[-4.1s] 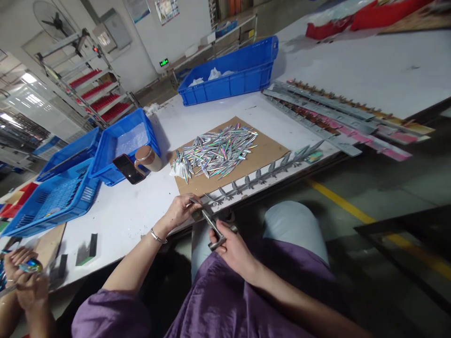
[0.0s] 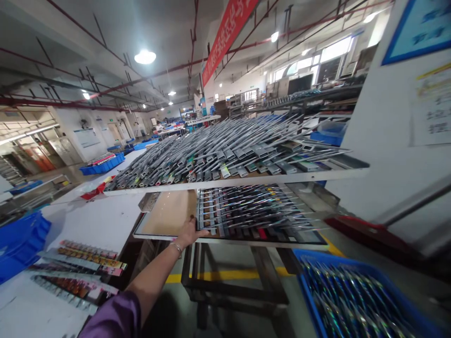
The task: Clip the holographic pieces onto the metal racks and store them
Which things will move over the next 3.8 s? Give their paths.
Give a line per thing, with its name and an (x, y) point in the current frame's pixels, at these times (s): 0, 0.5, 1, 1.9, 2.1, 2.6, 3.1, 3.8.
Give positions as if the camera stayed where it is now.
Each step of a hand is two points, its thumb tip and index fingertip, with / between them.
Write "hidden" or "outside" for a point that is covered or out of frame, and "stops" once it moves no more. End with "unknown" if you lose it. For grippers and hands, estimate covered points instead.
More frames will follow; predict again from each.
left hand: (208, 230)/(197, 220) (204, 232)/(195, 220) outside unknown

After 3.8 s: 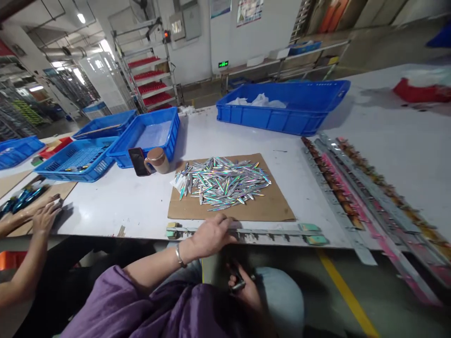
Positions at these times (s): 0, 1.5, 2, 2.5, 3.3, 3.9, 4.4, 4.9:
metal pliers: (237, 280) (305, 258) (305, 251) (313, 249) (312, 252) (299, 254) (311, 252) (311, 254)
grey metal clip rack: (243, 232) (235, 222) stops
holographic piece: hidden (293, 203) (298, 209) (302, 213) stops
left hand: (231, 234)/(231, 221) (305, 209)/(292, 211) (307, 216)/(300, 217) (307, 219)/(300, 221) (309, 221)/(301, 222) (306, 221)/(299, 224) stops
right hand: (237, 266)/(234, 261) (314, 255)/(303, 252) (314, 246)/(304, 245) (320, 249)/(304, 241) (314, 253)/(304, 246) (314, 249)/(294, 247) (307, 251)/(302, 245) (312, 251)/(302, 243)

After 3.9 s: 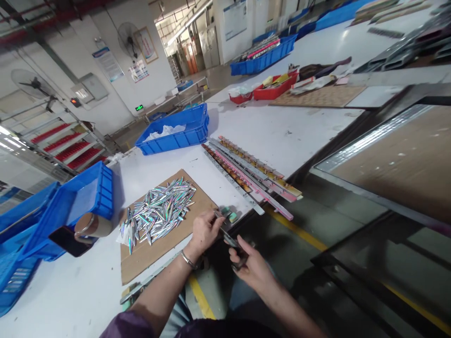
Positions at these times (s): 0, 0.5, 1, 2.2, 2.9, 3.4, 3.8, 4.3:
metal pliers: (234, 246) (238, 239) (239, 240) (234, 257) (223, 244) (227, 246) (224, 237) (227, 242)
left hand: (222, 217)/(222, 221) (222, 217)/(222, 220) (222, 217)/(221, 220) (168, 212)/(170, 215) (205, 222)/(206, 224) (211, 223)/(212, 226) (213, 224)/(213, 227) (214, 226)/(214, 228)
right hand: (237, 236)/(230, 241) (235, 241)/(234, 237) (237, 237)/(232, 235) (235, 259)/(234, 254) (225, 249)/(221, 240) (228, 247)/(223, 241) (233, 249)/(223, 238) (232, 247)/(223, 239)

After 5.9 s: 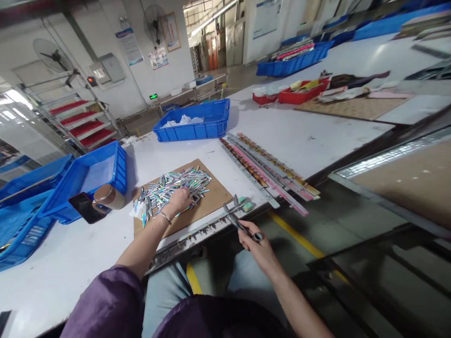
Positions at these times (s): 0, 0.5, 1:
metal pliers: (242, 227) (237, 241) (232, 235)
holographic piece: hidden (201, 205) (212, 210)
left hand: (189, 198)/(189, 198) (210, 208)/(210, 210) (218, 213)/(217, 216)
right hand: (238, 229)/(237, 224) (242, 235)/(238, 236) (231, 235)/(229, 231)

